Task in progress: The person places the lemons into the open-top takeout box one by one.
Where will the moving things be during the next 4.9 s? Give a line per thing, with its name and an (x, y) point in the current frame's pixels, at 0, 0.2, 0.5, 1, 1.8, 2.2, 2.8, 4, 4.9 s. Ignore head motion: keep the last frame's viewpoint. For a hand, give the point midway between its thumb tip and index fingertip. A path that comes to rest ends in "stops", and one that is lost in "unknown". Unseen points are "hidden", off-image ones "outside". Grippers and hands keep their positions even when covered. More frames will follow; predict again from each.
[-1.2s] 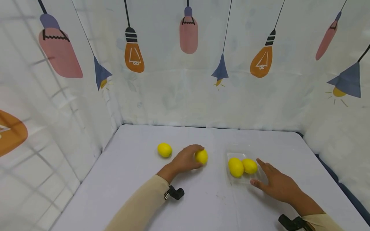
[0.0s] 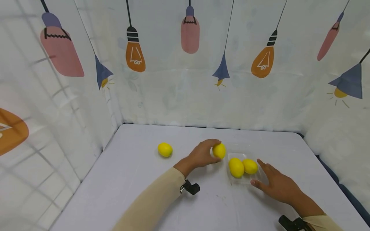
yellow lemon: (219, 151) (222, 150) (224, 149) (229, 149) (237, 150) (240, 151) (239, 155) stops
left hand: (216, 152) (218, 151) (221, 150) (226, 149) (235, 150) (238, 151) (238, 151) (234, 154) (215, 150)

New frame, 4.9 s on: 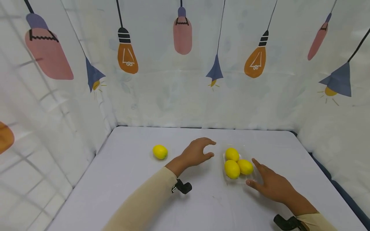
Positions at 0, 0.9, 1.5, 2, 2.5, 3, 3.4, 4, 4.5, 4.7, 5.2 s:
yellow lemon: (160, 152) (160, 152) (160, 152) (160, 152) (161, 151) (162, 150) (163, 151) (169, 152) (180, 152) (185, 152) (196, 150)
left hand: (210, 150) (184, 148) (171, 150) (162, 149) (158, 151) (159, 152) (158, 151) (164, 154) (175, 154) (179, 153) (191, 152)

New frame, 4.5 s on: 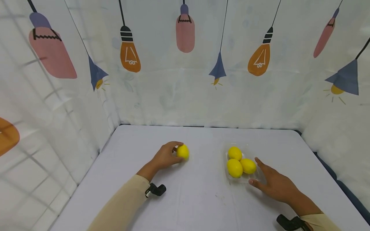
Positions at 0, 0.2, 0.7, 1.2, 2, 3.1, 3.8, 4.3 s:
yellow lemon: (183, 151) (187, 151) (199, 149) (207, 150) (219, 150) (229, 150) (231, 155) (231, 155)
left hand: (177, 153) (182, 152) (193, 151) (202, 151) (215, 150) (226, 150) (227, 154) (227, 155)

